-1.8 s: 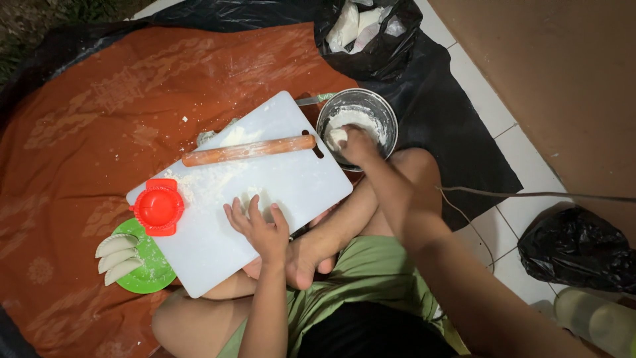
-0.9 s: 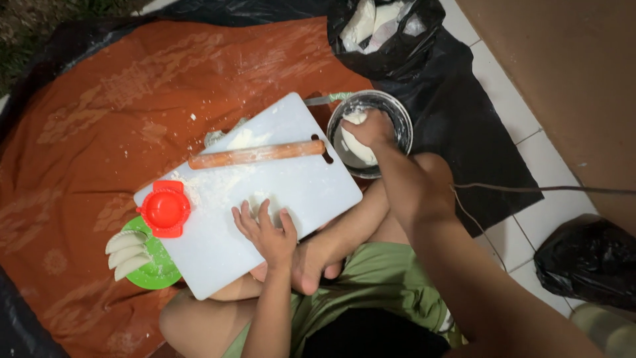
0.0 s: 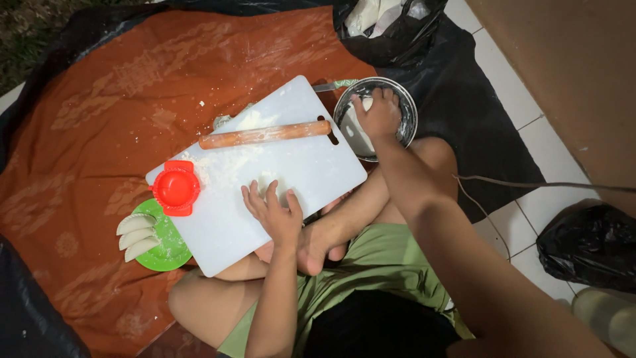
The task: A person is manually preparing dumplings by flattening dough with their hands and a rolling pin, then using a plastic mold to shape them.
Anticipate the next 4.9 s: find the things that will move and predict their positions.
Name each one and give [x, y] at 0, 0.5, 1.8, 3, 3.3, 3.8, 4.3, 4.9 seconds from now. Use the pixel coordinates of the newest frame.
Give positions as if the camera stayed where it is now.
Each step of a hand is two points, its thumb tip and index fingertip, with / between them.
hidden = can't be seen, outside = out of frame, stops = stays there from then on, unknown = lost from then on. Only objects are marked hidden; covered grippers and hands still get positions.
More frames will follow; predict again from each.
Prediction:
large white dough lump: [367, 104] [362, 128] [361, 128] [371, 117] [359, 114] [368, 122] [367, 119] [364, 127]
right hand: [353, 98]/[374, 95] [363, 122]/[369, 124] [353, 121]/[365, 127] [367, 104]/[382, 107] [354, 128]/[370, 104] [360, 100]/[381, 102] [363, 125]/[379, 102] [360, 111]/[369, 109]

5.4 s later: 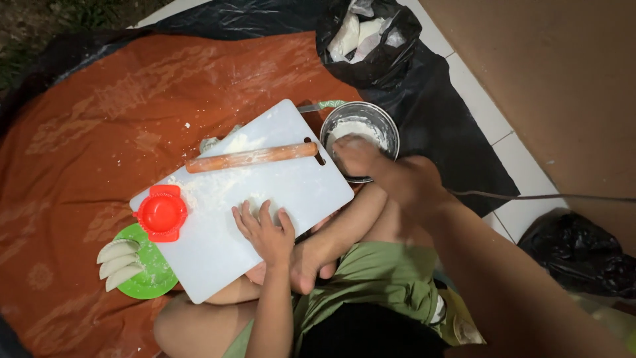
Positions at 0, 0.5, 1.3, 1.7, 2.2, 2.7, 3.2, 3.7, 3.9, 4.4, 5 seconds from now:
large white dough lump: [346, 151] [346, 153] [355, 151] [346, 151] [340, 143] [344, 162] [347, 141] [339, 138] [344, 135] [352, 138] [351, 147]
right hand: [337, 155]/[335, 143] [331, 154]/[336, 136] [343, 156]/[347, 139] [336, 141]/[343, 141] [330, 137]/[340, 139] [341, 162]/[327, 159] [347, 157]/[349, 120] [344, 142]/[345, 123] [343, 144]/[337, 127] [321, 129]/[335, 129] [330, 136]/[334, 128]

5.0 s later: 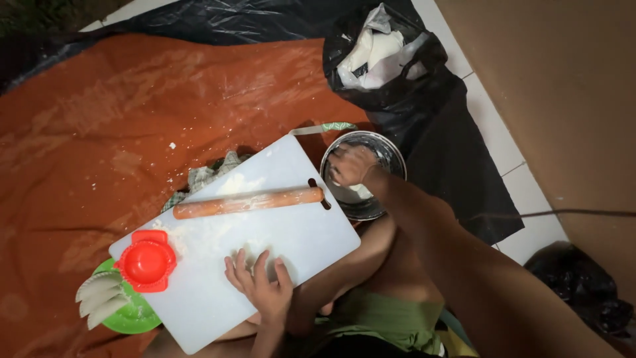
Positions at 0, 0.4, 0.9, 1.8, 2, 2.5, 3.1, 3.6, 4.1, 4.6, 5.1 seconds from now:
large white dough lump: [356, 179] [340, 171] [350, 185] [349, 177] [353, 177] [351, 179] [350, 176] [351, 183] [361, 170] [363, 174] [363, 175]
right hand: [333, 168]/[336, 159] [325, 160]/[334, 153] [358, 192]/[361, 164] [355, 188]/[359, 171] [358, 186]/[358, 171] [355, 182]/[353, 167] [356, 169]/[357, 163] [354, 206]/[348, 165] [359, 188]/[359, 169] [363, 179]/[372, 163] [369, 175]/[377, 159]

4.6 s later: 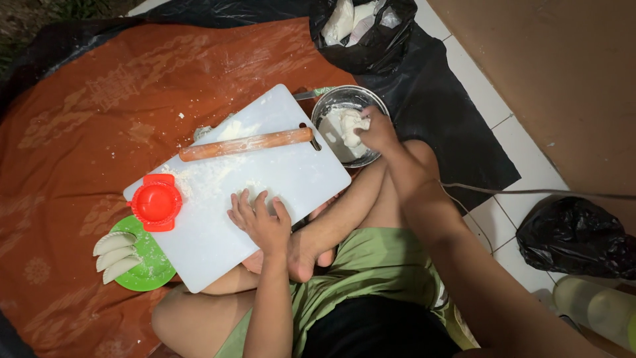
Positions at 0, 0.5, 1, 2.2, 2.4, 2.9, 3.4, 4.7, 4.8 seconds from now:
small white dough ball: hidden hidden hidden hidden hidden hidden [373, 109] [283, 191] [268, 203]
left hand: [275, 197]/[267, 193] [275, 196]/[267, 191] [275, 194]/[267, 190] [275, 194]/[268, 190] [276, 194]/[269, 190] [276, 194]/[269, 190] [276, 194]/[268, 190] [218, 236]/[222, 221] [228, 231]/[225, 212]
right hand: [354, 130]/[363, 116] [359, 125]/[367, 112] [351, 129]/[362, 109] [367, 104]/[370, 98] [352, 115]/[361, 109] [360, 118]/[361, 111] [363, 114]/[370, 104] [285, 180]/[275, 164] [267, 192]/[260, 171]

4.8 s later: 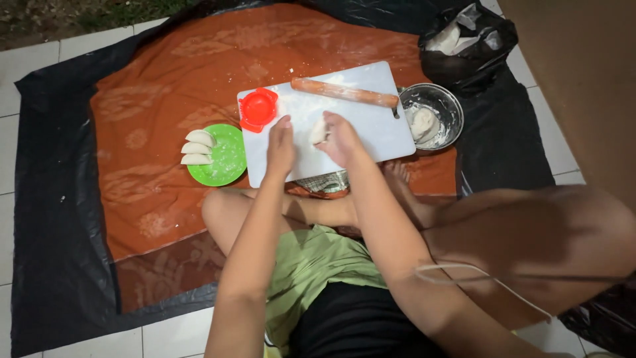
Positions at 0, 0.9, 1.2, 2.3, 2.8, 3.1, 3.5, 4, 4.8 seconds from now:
large white dough lump: [423, 123] [423, 123] [423, 123] [423, 123] [423, 123] [423, 123] [402, 116] [400, 110] [404, 110]
small white dough ball: [319, 132] [319, 101] [316, 113] [328, 121] hidden hidden hidden [298, 118] [299, 118]
left hand: [288, 125]/[289, 118] [301, 76]/[322, 95] [297, 90]/[311, 102] [245, 90]/[274, 73] [300, 92]/[304, 95] [290, 95]/[293, 103] [298, 108]/[299, 107] [296, 102]/[298, 102] [297, 102]/[298, 102]
right hand: [325, 115]/[323, 110] [332, 81]/[321, 81] [323, 92]/[319, 109] [336, 102]/[335, 100] [333, 88]/[320, 86] [411, 83]/[416, 82] [400, 119]/[411, 105] [400, 110]/[409, 98] [409, 106]/[418, 97]

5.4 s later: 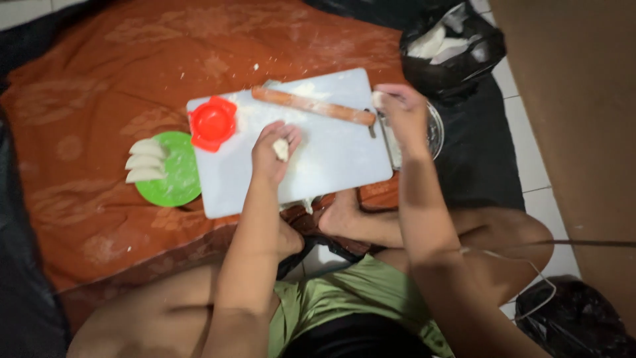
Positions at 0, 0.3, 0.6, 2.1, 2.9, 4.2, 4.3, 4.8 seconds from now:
small white dough ball: [281, 149] [277, 159] [274, 156] [308, 138] [281, 139] [283, 143] [288, 137] [312, 135]
left hand: [279, 133]/[279, 122] [274, 138]/[285, 118] [264, 131]/[279, 119] [292, 113]/[287, 108] [255, 105]/[287, 122] [248, 110]/[282, 120] [259, 101]/[281, 102] [275, 108]/[289, 112]
right hand: [380, 95]/[381, 86] [283, 157]/[285, 148] [279, 162]/[277, 155] [319, 112]/[308, 123] [291, 126]/[273, 131] [294, 129]/[274, 125] [302, 123]/[289, 125] [324, 99]/[314, 109]

